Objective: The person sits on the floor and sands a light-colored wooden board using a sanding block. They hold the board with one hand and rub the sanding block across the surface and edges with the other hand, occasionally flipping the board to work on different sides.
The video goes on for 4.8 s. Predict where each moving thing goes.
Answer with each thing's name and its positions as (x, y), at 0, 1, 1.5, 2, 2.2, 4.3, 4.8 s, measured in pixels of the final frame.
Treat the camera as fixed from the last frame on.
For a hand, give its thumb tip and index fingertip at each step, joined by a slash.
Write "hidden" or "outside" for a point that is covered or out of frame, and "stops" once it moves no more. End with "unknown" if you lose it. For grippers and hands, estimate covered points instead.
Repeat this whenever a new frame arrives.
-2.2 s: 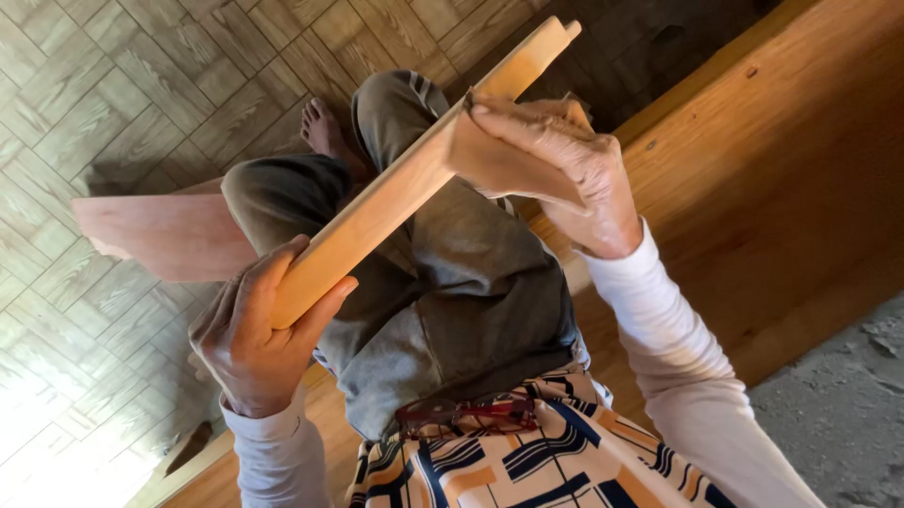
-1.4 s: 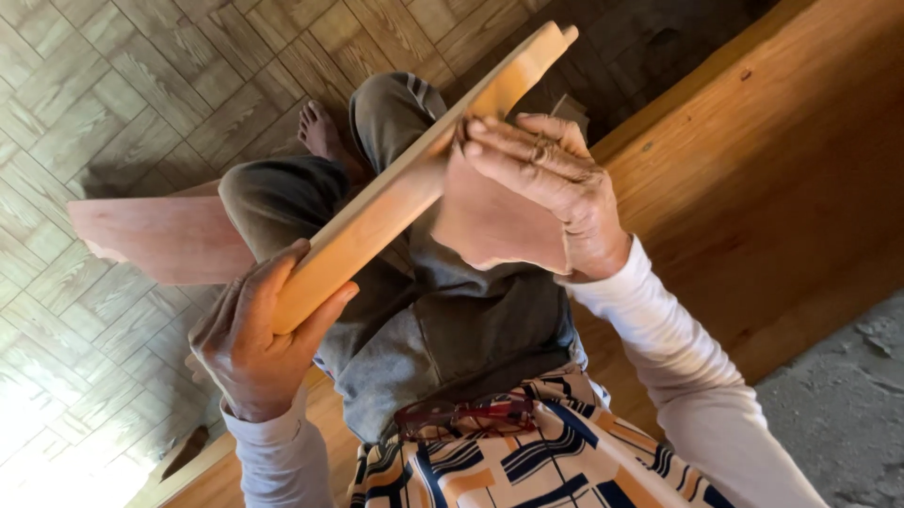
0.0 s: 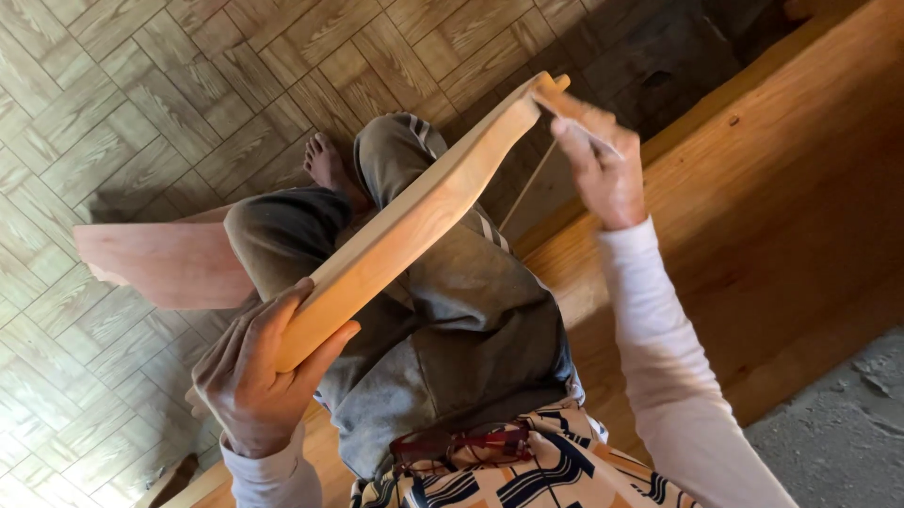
light-colored shaped wooden board: (353, 268) (359, 239) (170, 254) (211, 245) (242, 292) (221, 268) (234, 259)
reddish folded sandpaper: (579, 124) (494, 133) (405, 90) (303, 148) (273, 165) hidden (361, 156)
left hand: (356, 315)/(299, 297) (388, 269)/(355, 241) (53, 211)/outside (98, 360)/outside (148, 374)/(68, 371) (304, 182)/(217, 179) (303, 210)/(223, 209)
right hand: (555, 123)/(540, 94) (467, 134)/(470, 138) (362, 114)/(341, 89) (309, 113)/(305, 112) (254, 186)/(252, 180) unknown

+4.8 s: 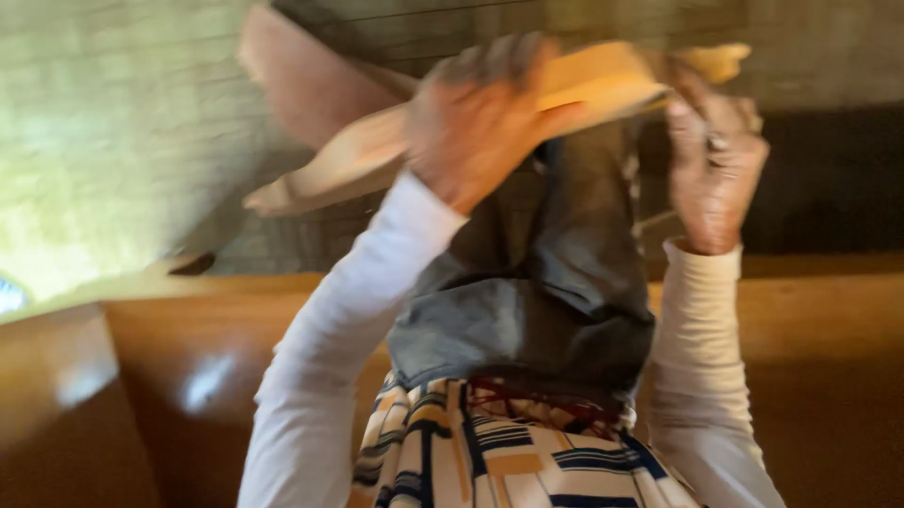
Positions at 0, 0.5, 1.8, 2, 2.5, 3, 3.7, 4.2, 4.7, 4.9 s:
light-colored shaped wooden board: (501, 113) (550, 129) (469, 154) (462, 152) (452, 151) (454, 148) (458, 151) (475, 143) (492, 147) (507, 129)
reddish folded sandpaper: (692, 96) (695, 121) (664, 223) (671, 198) (675, 191) (648, 241) (653, 240) (840, 208) (672, 220) (686, 185)
left hand: (591, 110)/(541, 62) (600, 141)/(545, 96) (565, 169)/(547, 165) (544, 173)/(542, 166) (540, 171)/(541, 164) (533, 172)/(542, 166) (549, 183)/(540, 166) (539, 174)/(550, 164) (598, 174)/(608, 141) (599, 169)/(611, 131)
right hand: (677, 103)/(675, 72) (681, 139)/(698, 97) (613, 242)/(662, 168) (648, 231)/(663, 167) (667, 208)/(664, 147) (622, 234)/(638, 188) (627, 254)/(639, 194) (806, 195)/(863, 187) (647, 222)/(655, 167) (699, 193)/(679, 146)

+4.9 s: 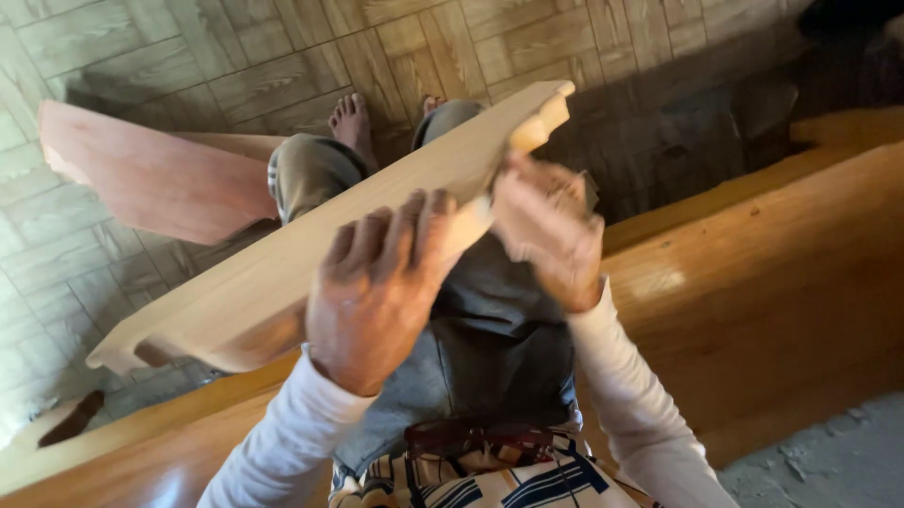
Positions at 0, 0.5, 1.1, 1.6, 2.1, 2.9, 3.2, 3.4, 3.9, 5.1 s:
light-colored shaped wooden board: (339, 226) (373, 217) (385, 213) (390, 215) (389, 211) (356, 227) (356, 243) (355, 241) (367, 218) (352, 197)
reddish folded sandpaper: (534, 219) (527, 253) (525, 211) (637, 150) (585, 156) (591, 152) (641, 128) (571, 156) (638, 116) (621, 81)
left hand: (446, 236)/(443, 198) (461, 232)/(439, 202) (469, 230)/(443, 201) (462, 233)/(444, 209) (462, 234)/(446, 207) (464, 230)/(443, 201) (457, 225)/(425, 195) (457, 223)/(427, 192) (451, 202)/(417, 153) (277, 250)/(199, 221)
right hand: (546, 225)/(517, 183) (480, 251)/(506, 200) (502, 212)/(518, 170) (619, 155)/(594, 133) (573, 153)/(570, 122) (577, 147)/(570, 120) (609, 138)/(603, 130) (568, 142)/(560, 115) (608, 130)/(617, 113) (625, 81)/(600, 63)

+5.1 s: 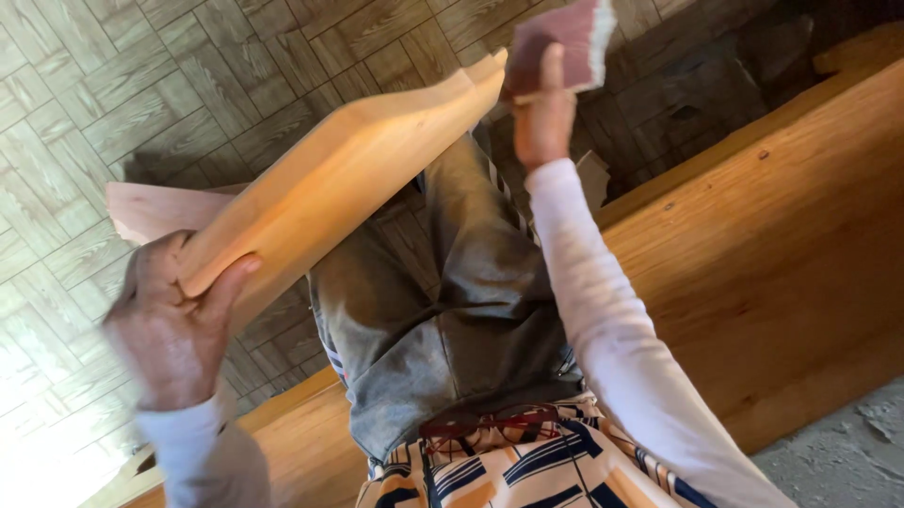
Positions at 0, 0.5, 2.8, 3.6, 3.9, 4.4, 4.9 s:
light-colored shaped wooden board: (318, 205) (349, 213) (361, 229) (372, 222) (374, 207) (384, 203) (420, 207)
reddish folded sandpaper: (561, 49) (601, 57) (457, 187) (502, 131) (548, 130) (602, 104) (706, 90)
left hand: (258, 260)/(192, 245) (247, 245)/(213, 244) (271, 225)/(240, 226) (269, 223)/(241, 225) (262, 203)/(244, 210) (275, 172)/(266, 194) (258, 209)/(239, 218)
right hand: (558, 49)/(541, 37) (588, 71)/(587, 54) (483, 231)/(440, 169) (473, 134)/(499, 101) (548, 125)/(550, 93) (556, 112)/(571, 91) (689, 82)/(680, 74)

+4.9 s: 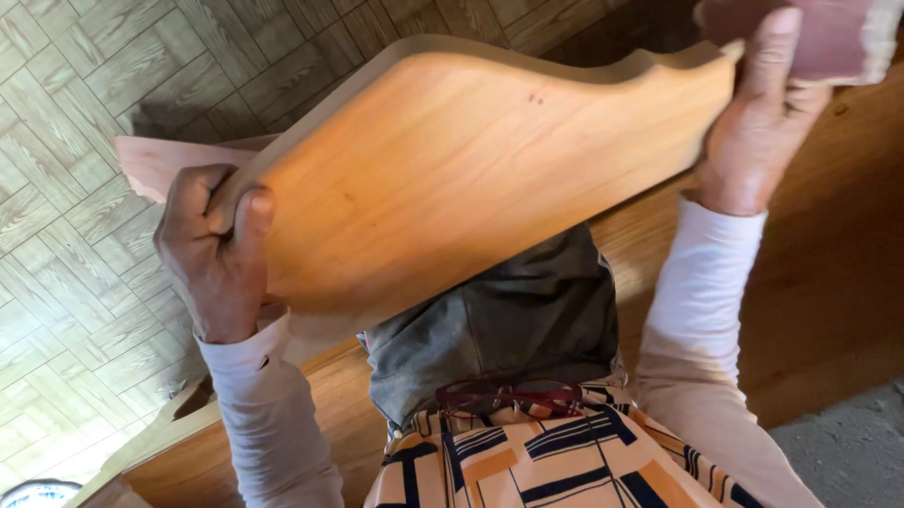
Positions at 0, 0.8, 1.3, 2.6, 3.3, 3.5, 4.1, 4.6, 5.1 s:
light-colored shaped wooden board: (445, 183) (466, 196) (487, 203) (426, 171) (446, 145) (439, 153) (420, 161) (432, 169) (447, 155)
reddish folded sandpaper: (805, 35) (807, 39) (804, 46) (647, 18) (324, 216) (453, 140) (323, 232) (517, 123) (309, 201)
left hand: (262, 188)/(243, 194) (435, 169)/(330, 144) (498, 157)/(413, 102) (344, 133)/(325, 104) (270, 277)/(259, 256) (275, 266)/(264, 246) (222, 285)/(238, 256) (261, 269)/(263, 253) (285, 272)/(270, 249)
right hand: (786, 26)/(770, 14) (860, 58)/(793, 32) (861, 75)/(801, 62) (649, 51)/outside (306, 266)/(281, 223) (429, 179)/(417, 140) (315, 281)/(285, 242) (475, 150)/(480, 114) (296, 252)/(273, 205)

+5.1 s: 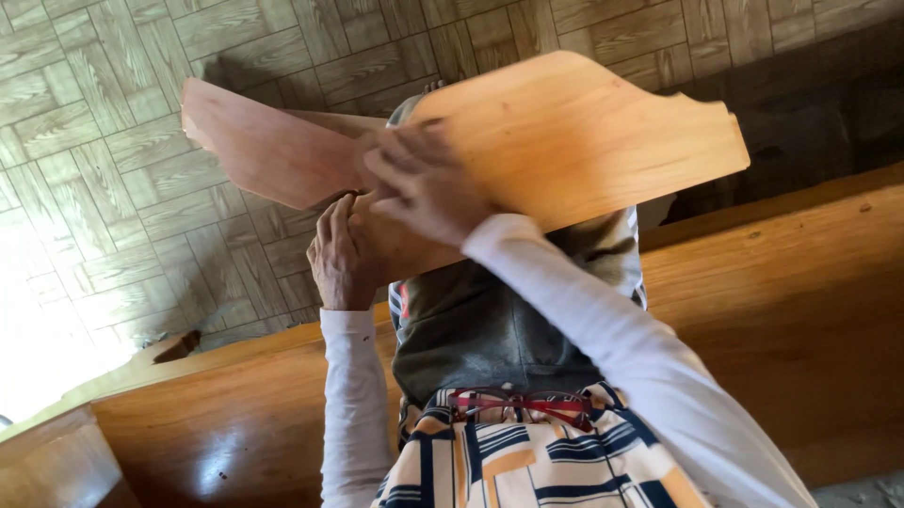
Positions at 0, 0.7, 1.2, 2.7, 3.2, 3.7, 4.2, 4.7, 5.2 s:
light-colored shaped wooden board: (537, 152) (525, 164) (517, 149) (525, 147) (527, 142) (519, 143) stops
reddish folded sandpaper: (407, 158) (606, 106) (372, 194) (671, 175) (403, 217) (441, 240) (351, 239) (345, 205) (453, 204)
left hand: (357, 221)/(348, 197) (300, 217)/(315, 193) (287, 223)/(306, 201) (319, 185)/(333, 170) (260, 202)/(322, 162) (252, 216)/(312, 167) (248, 224)/(307, 167) (263, 203)/(334, 171) (285, 192)/(342, 179)
right hand: (380, 202)/(375, 153) (557, 120)/(583, 75) (350, 247)/(338, 193) (603, 216)/(634, 151) (389, 290)/(363, 219) (434, 304)/(403, 241) (356, 297)/(323, 236) (346, 257)/(323, 202) (438, 255)/(418, 204)

